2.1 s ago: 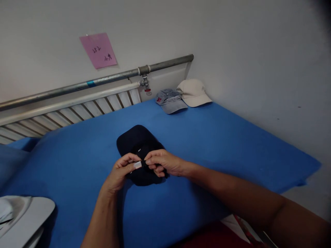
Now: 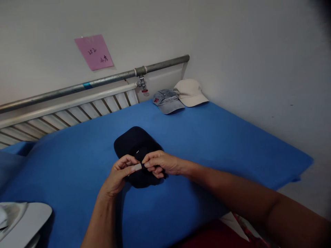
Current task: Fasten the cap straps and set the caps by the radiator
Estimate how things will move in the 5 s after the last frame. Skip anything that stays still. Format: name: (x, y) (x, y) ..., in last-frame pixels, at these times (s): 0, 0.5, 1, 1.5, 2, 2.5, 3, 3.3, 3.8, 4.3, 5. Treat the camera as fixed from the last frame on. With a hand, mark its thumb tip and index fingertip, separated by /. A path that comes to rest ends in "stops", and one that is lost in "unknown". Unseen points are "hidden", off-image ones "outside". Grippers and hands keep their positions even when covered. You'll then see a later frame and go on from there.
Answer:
left hand: (138, 166)/(136, 163) (138, 165)/(136, 163) (137, 165)/(134, 163) (138, 165)/(135, 163) (140, 164)/(136, 163) (138, 165)/(136, 163) (139, 164)/(138, 161) (139, 165)/(137, 161) (139, 166)/(138, 161) (139, 166)/(136, 165) (140, 168)/(138, 171)
right hand: (145, 166)/(144, 165) (144, 165)/(144, 164) (146, 163)/(145, 162) (145, 165)/(145, 165) (145, 164)/(143, 162) (144, 163)/(143, 165) (144, 162)/(145, 165) (144, 162)/(143, 165) (147, 165)/(144, 158) (147, 166)/(145, 158) (143, 176)/(144, 170)

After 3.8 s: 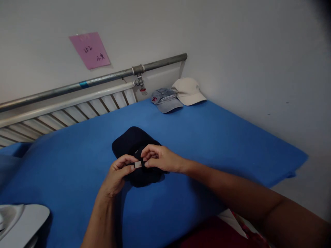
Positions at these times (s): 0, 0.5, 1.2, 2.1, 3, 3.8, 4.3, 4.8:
left hand: (137, 166)/(136, 161) (137, 166)/(134, 164) (138, 168)/(137, 171) (134, 175)/(132, 178) (131, 169)/(131, 176) (132, 173)/(129, 179) (134, 176)/(139, 166) (135, 173)/(136, 170)
right hand: (145, 165)/(142, 158) (146, 165)/(143, 158) (141, 176)/(142, 169) (146, 177)/(139, 173) (143, 170)/(147, 172) (142, 167)/(145, 169) (140, 172)/(140, 172) (140, 169)/(140, 169)

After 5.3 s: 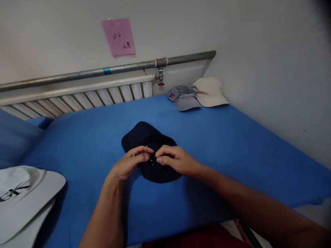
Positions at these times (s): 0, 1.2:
right hand: (157, 159)/(156, 161) (160, 160)/(162, 164)

